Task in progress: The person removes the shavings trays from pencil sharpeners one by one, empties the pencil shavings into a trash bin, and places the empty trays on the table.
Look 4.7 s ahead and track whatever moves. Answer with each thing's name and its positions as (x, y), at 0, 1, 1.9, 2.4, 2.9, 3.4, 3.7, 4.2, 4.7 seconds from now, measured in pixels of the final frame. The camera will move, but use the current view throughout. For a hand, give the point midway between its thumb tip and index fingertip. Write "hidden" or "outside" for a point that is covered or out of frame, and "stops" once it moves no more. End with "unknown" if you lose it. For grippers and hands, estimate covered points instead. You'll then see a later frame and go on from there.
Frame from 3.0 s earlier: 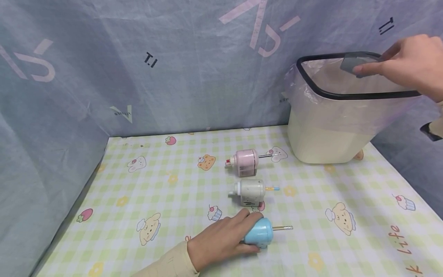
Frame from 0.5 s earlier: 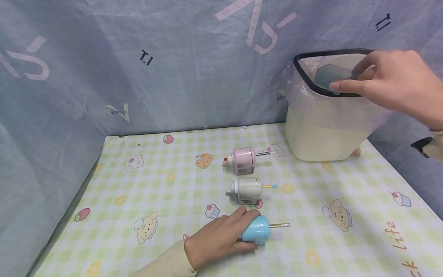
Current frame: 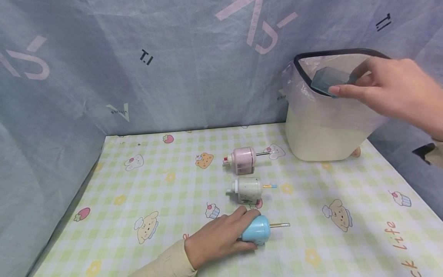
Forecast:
translucent blue shavings tray: (330, 81) (324, 98) (319, 128) (319, 140) (317, 151) (308, 174) (308, 178) (303, 194) (298, 208)
right hand: (348, 82) (343, 100) (331, 131) (328, 146) (325, 156) (318, 180) (316, 186) (311, 201) (308, 214)

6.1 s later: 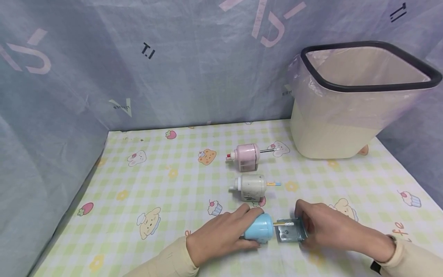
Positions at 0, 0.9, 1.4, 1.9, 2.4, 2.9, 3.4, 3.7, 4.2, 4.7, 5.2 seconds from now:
left hand: (264, 232) (267, 227) (254, 184) (258, 184) (263, 188) (263, 190) (264, 192) (264, 191) (264, 189) (265, 189) (268, 182)
right hand: (303, 235) (308, 225) (307, 180) (282, 183) (275, 184) (273, 186) (274, 188) (275, 189) (277, 189) (277, 190) (274, 187)

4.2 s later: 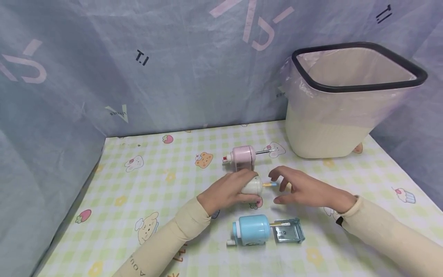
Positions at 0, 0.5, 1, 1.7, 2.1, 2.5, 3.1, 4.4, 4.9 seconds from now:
gray-white pencil sharpener with pencil: (249, 186) (249, 186) (251, 181) (252, 181) (251, 183) (252, 184) (251, 187) (249, 187) (242, 179)
translucent gray shavings tray: hidden hidden (263, 193) (264, 193) (263, 195) (264, 196) (265, 198) (268, 196) (274, 189)
left hand: (260, 190) (261, 189) (263, 183) (263, 180) (263, 182) (263, 184) (263, 186) (259, 185) (253, 177)
right hand: (273, 189) (273, 191) (269, 187) (263, 189) (263, 191) (264, 192) (266, 195) (272, 195) (283, 193)

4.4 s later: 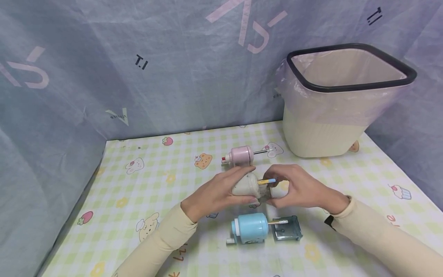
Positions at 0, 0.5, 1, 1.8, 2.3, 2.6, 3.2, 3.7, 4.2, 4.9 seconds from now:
gray-white pencil sharpener with pencil: (246, 185) (239, 178) (240, 181) (240, 188) (246, 189) stops
translucent gray shavings tray: (265, 194) (271, 188) (280, 189) (284, 188) (284, 185) (284, 181) (285, 170) (285, 159) (289, 144) (299, 122)
left hand: (256, 183) (251, 176) (253, 180) (250, 188) (257, 189) (259, 189) stops
right hand: (269, 193) (280, 191) (288, 191) (291, 191) (291, 188) (291, 185) (294, 172) (294, 162) (300, 149) (310, 127)

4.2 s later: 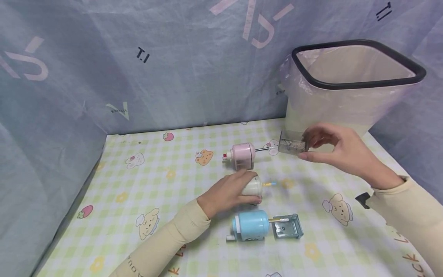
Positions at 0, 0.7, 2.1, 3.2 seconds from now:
translucent gray shavings tray: (293, 142) (304, 120) (326, 67) (337, 43)
right hand: (304, 148) (315, 126) (342, 73) (348, 47)

